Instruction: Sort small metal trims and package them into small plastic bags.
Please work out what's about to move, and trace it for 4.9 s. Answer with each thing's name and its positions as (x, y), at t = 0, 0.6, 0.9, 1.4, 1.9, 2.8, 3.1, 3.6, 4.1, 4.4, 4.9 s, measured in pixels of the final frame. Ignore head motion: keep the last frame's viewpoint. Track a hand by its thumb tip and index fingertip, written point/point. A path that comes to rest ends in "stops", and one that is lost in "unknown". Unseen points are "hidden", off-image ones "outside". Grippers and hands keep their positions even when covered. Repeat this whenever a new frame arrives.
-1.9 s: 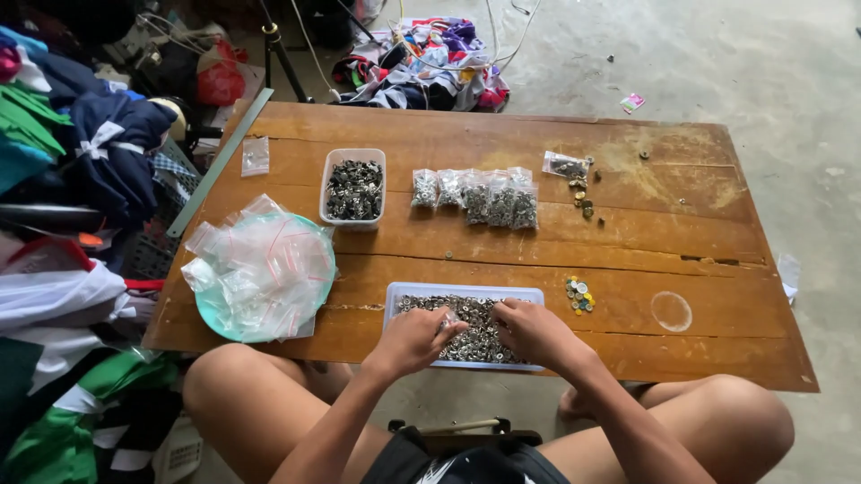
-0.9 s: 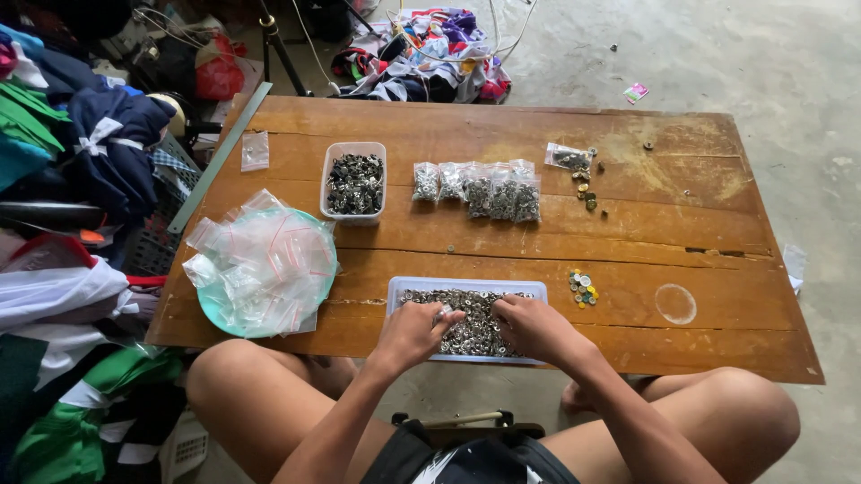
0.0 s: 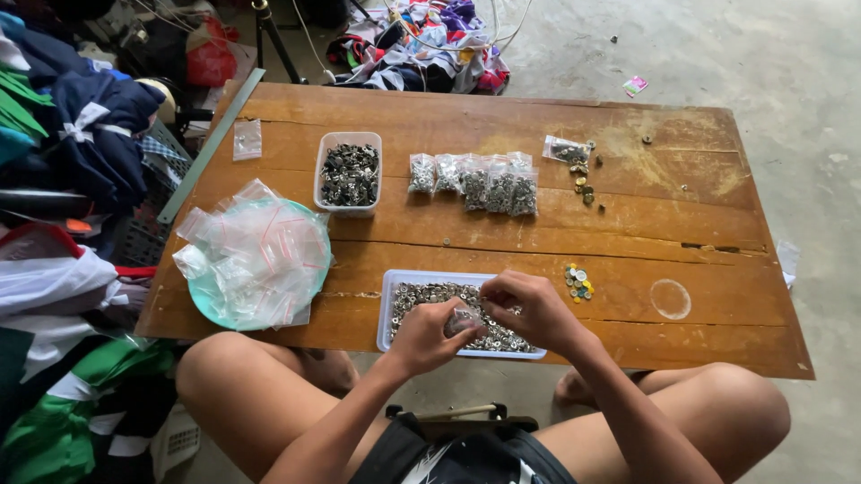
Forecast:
small zip bag filled with silver trims: (463, 321) (464, 322) (465, 323) (474, 327) (464, 301) (471, 306) (471, 306) (473, 311) (472, 323) (473, 319) (472, 330)
left hand: (479, 333)/(469, 322) (486, 328)/(474, 320) (493, 331)/(476, 322) (492, 348)/(483, 328) (473, 322)/(473, 290) (486, 324)/(481, 313) (482, 315)/(483, 317) (475, 312)/(472, 313) (465, 309)/(476, 319) (469, 306)/(476, 309) (467, 313)/(473, 318)
right hand: (487, 308)/(481, 296) (483, 316)/(473, 302) (482, 314)/(472, 305) (483, 308)/(476, 302) (491, 307)/(486, 306) (488, 301)/(484, 295) (482, 307)/(480, 299) (484, 317)/(482, 314) (482, 305)/(480, 303) (485, 306)/(481, 306) (478, 311)/(473, 311)

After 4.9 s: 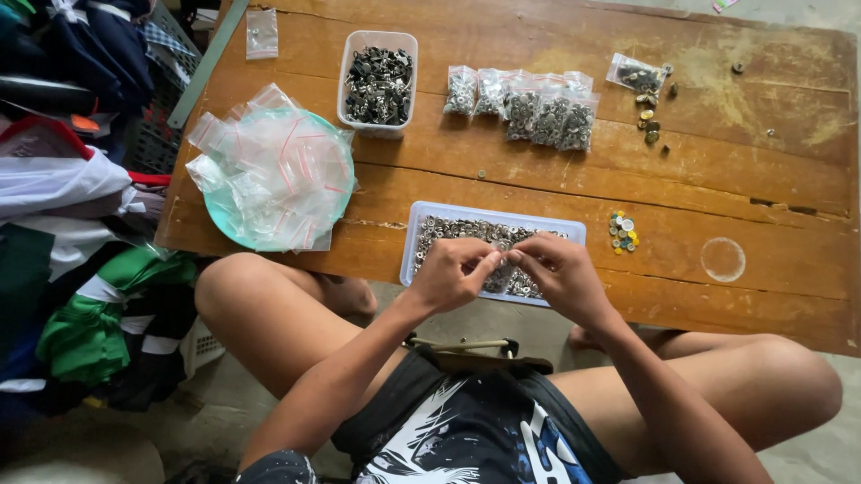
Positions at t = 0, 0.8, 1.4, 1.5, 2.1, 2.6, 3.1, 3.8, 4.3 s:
small zip bag filled with silver trims: (500, 273) (499, 280) (501, 278) (506, 273) (501, 254) (506, 264) (501, 267) (501, 266) (539, 147)
left hand: (498, 255)/(503, 260) (496, 255)/(501, 264) (500, 253)/(503, 262) (511, 260)/(511, 256) (513, 274)/(512, 253) (521, 288)/(515, 264) (514, 286)/(514, 266) (513, 282)/(516, 271) (512, 279)/(517, 256)
right hand: (510, 253)/(505, 253) (511, 255)/(507, 255) (515, 254)/(512, 252) (522, 249)/(519, 246) (513, 250)/(510, 240) (512, 252)/(510, 244) (512, 259)/(510, 255) (510, 258)/(509, 257) (565, 135)/(568, 138)

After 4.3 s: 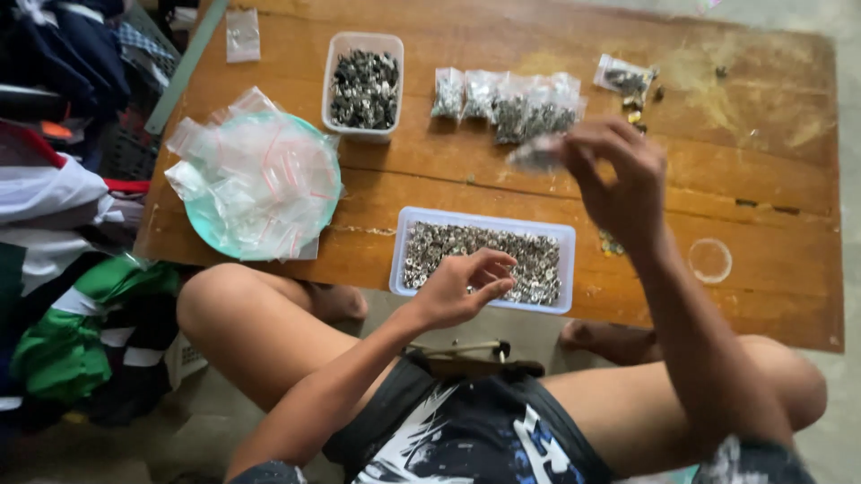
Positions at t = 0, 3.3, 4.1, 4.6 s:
small zip bag filled with silver trims: (537, 155) (499, 113) stops
small clear zip bag: hidden hidden (227, 99) (496, 222)
left hand: (511, 287)/(515, 263) (312, 157)/(307, 144) (241, 131)/(239, 98) (484, 233)/(496, 213)
right hand: (562, 142)/(565, 145) (566, 240)/(565, 215) (508, 257)/(492, 244) (497, 249)/(496, 233)

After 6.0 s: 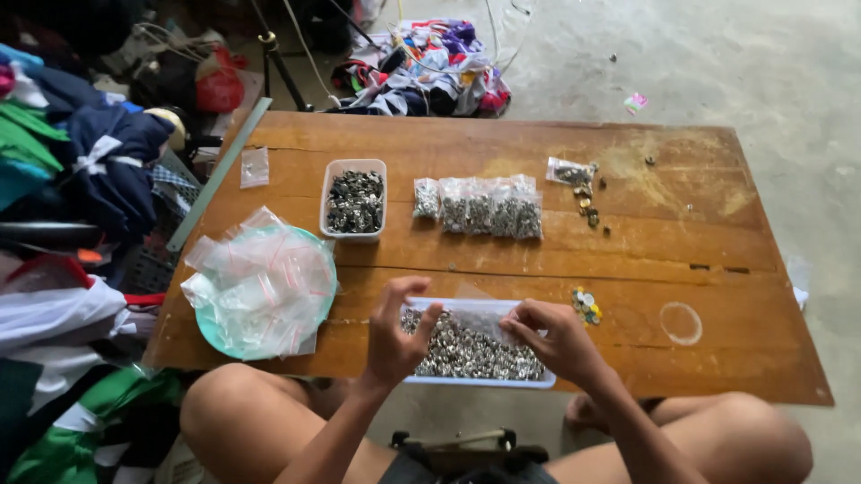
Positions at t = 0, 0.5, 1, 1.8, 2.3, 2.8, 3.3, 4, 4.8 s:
small clear zip bag: (482, 311) (491, 329) (493, 328) (483, 355) (487, 345) (483, 337) (484, 340) (478, 344) (466, 317)
left hand: (442, 313)/(435, 298) (501, 359)/(492, 342) (483, 340)/(482, 338) (507, 378)/(501, 324) (503, 365)/(501, 326) (501, 353)/(501, 322) (501, 360)/(493, 326) (494, 352)/(492, 325) (483, 330)/(472, 302)
right hand: (504, 334)/(517, 343) (487, 342)/(500, 352) (497, 332)/(505, 336) (490, 352)/(494, 350) (489, 348)/(492, 344) (487, 345)/(485, 344) (490, 345)/(464, 321) (495, 339)/(468, 315) (486, 344)/(483, 330)

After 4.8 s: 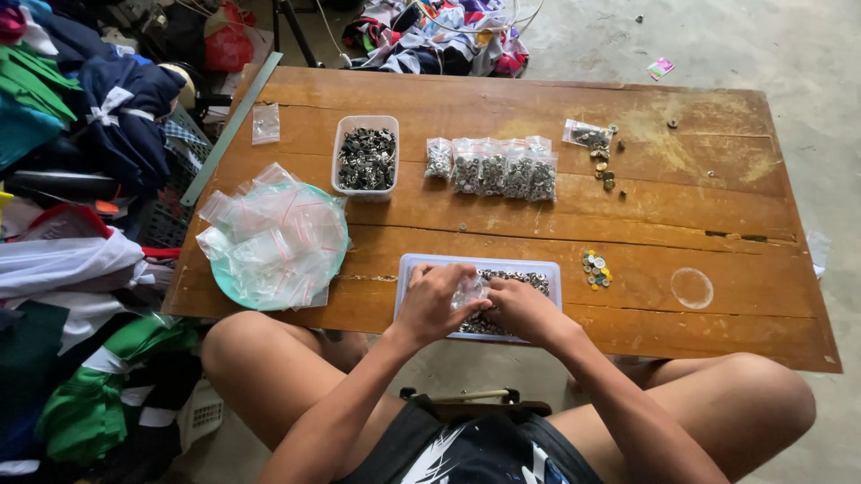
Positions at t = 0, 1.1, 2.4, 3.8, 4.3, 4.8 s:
small clear zip bag: (468, 290) (475, 288) (474, 300) (449, 275) (462, 294) (461, 290)
left hand: (485, 304)/(475, 275) (487, 300)/(485, 262) (490, 312)/(481, 282) (473, 278)/(472, 261) (482, 301)/(481, 271) (481, 300)/(466, 275)
right hand: (488, 318)/(485, 304) (495, 295)/(489, 288) (496, 294)/(484, 280) (496, 297)/(490, 287) (494, 321)/(489, 301) (494, 301)/(482, 289)

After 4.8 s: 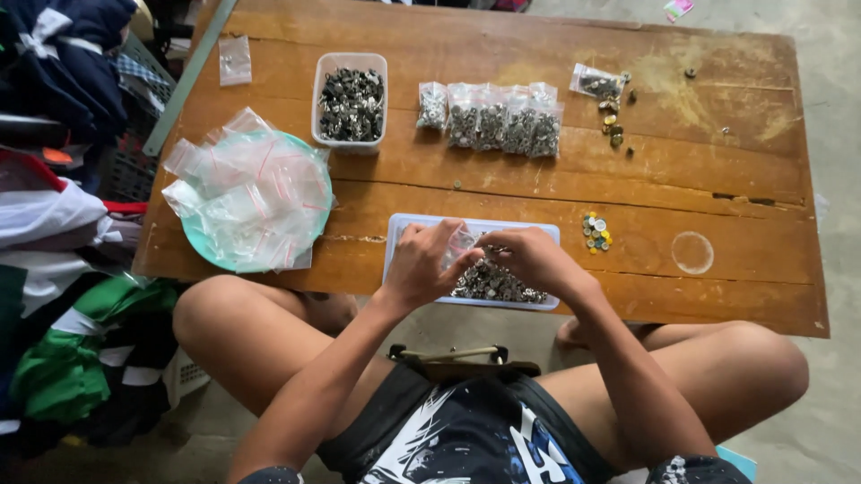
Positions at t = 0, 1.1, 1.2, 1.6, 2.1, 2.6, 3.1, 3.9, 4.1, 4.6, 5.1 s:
small clear zip bag: (459, 246) (417, 221) (421, 220) (427, 225) (463, 262) (471, 270) (472, 268) (442, 242) (444, 246) (461, 258) (468, 264)
left hand: (480, 257)/(464, 230) (442, 217)/(436, 214) (444, 217)/(437, 215) (450, 222)/(442, 221) (484, 273)/(472, 238) (488, 280)/(479, 249) (491, 281)/(483, 253) (467, 248)/(461, 225) (473, 254)/(464, 228) (483, 270)/(477, 241) (485, 276)/(477, 243)
right hand: (493, 257)/(480, 245) (431, 290)/(432, 276) (452, 291)/(451, 277) (506, 276)/(503, 276) (521, 264)/(510, 258) (515, 266)/(500, 249) (513, 256)/(498, 248) (450, 287)/(444, 288) (451, 297)/(446, 301) (502, 264)/(497, 264) (496, 258)/(488, 248)

